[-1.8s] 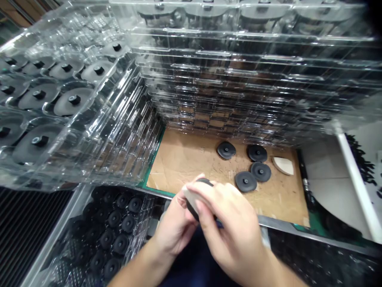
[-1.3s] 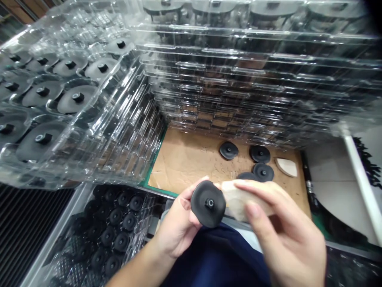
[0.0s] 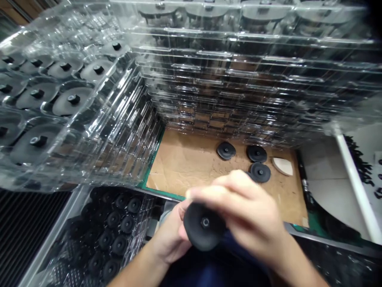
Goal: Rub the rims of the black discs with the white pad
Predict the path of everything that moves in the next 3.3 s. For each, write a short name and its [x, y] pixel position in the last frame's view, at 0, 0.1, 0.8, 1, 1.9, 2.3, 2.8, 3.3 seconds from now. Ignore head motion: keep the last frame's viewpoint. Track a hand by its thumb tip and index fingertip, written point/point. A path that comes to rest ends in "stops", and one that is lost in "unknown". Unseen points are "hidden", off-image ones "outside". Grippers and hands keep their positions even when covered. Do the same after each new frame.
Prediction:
black disc with center stud: [204, 225] [199, 222] [201, 231] [198, 223] [187, 199] [190, 204] [177, 212] [191, 220]
white wedge-shaped pad: [190, 195] [221, 179] [191, 204] [176, 217] [186, 222] [203, 209] [205, 182] [206, 184]
left hand: [190, 229]/[209, 201] [186, 234]/[207, 195] [201, 218]/[212, 200] unknown
right hand: [215, 203]/[193, 200] [225, 184]/[211, 175] [211, 218]/[187, 219] [203, 210]/[185, 212] [186, 215]/[172, 208] [210, 209]/[195, 204] [209, 183]/[204, 177] [216, 197]/[210, 194]

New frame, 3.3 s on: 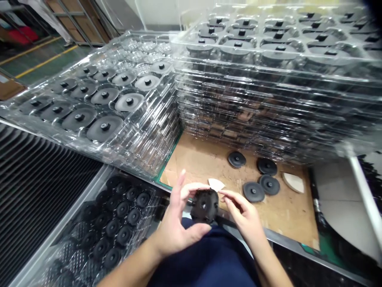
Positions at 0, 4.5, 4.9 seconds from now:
left hand: [203, 223]/[185, 172] [168, 207]/[173, 205] [170, 205]/[174, 204]

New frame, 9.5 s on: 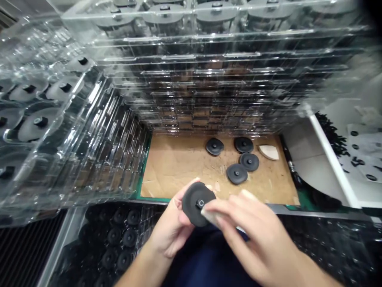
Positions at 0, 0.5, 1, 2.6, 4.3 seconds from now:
white wedge-shaped pad: [211, 216] [210, 189] [206, 184] [208, 228] [208, 215]
black disc with center stud: [199, 204] [190, 197] [182, 185] hidden hidden
left hand: [192, 221]/[197, 183] [174, 202]/[186, 176] [170, 186]/[178, 171] unknown
right hand: [218, 217]/[202, 209] [210, 186]/[204, 181] [207, 188]/[204, 179] [229, 217]/[202, 223] [224, 209]/[201, 209]

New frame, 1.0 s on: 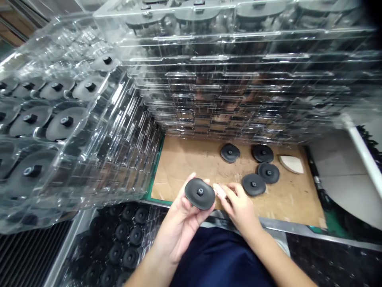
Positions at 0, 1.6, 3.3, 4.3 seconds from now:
white wedge-shaped pad: [220, 191] [264, 274] [255, 250] [254, 200]
black disc with center stud: [199, 194] hidden hidden [218, 202]
right hand: [221, 195]/[217, 185] [270, 251]/[234, 250] [260, 236]/[230, 231] [246, 204]/[236, 190]

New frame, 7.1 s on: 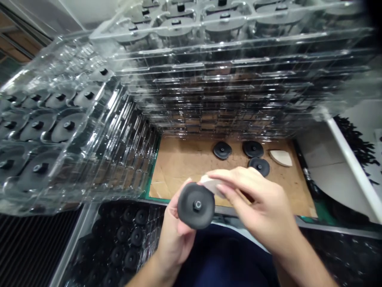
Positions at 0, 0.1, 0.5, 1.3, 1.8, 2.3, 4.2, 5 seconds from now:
white wedge-shaped pad: [213, 185] [224, 189] [237, 193] [199, 192] [244, 197] hidden [196, 184] [184, 208]
black disc with center stud: [196, 206] [190, 206] [194, 203] [206, 211] [206, 210] hidden hidden [187, 192]
left hand: [192, 228]/[191, 184] [184, 224]/[185, 183] [190, 218]/[190, 181] [194, 218]/[206, 184] [195, 217]/[210, 185] unknown
right hand: [220, 188]/[205, 184] [223, 190]/[213, 184] [232, 199]/[225, 178] [227, 195]/[204, 197] [242, 198]/[233, 191] [222, 215]/[199, 214] [218, 198]/[198, 194] [186, 202]/[174, 195]

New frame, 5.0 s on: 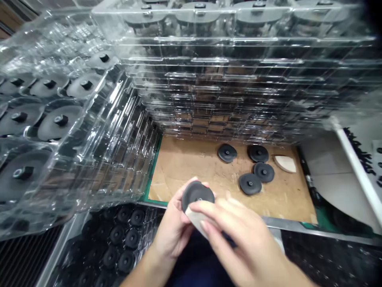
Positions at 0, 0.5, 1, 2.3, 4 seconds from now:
white wedge-shaped pad: [199, 220] [222, 199] [215, 189] [212, 200] [200, 218]
black disc with center stud: [198, 199] [207, 209] [213, 227] [223, 223] [220, 241]
left hand: [198, 214]/[199, 180] [200, 228]/[204, 183] [203, 245]/[219, 199] [230, 235]/[225, 198] [225, 234]/[230, 208]
right hand: [202, 213]/[187, 204] [232, 213]/[212, 199] [234, 200]/[212, 195] [241, 209]/[215, 209] [240, 225]/[208, 226]

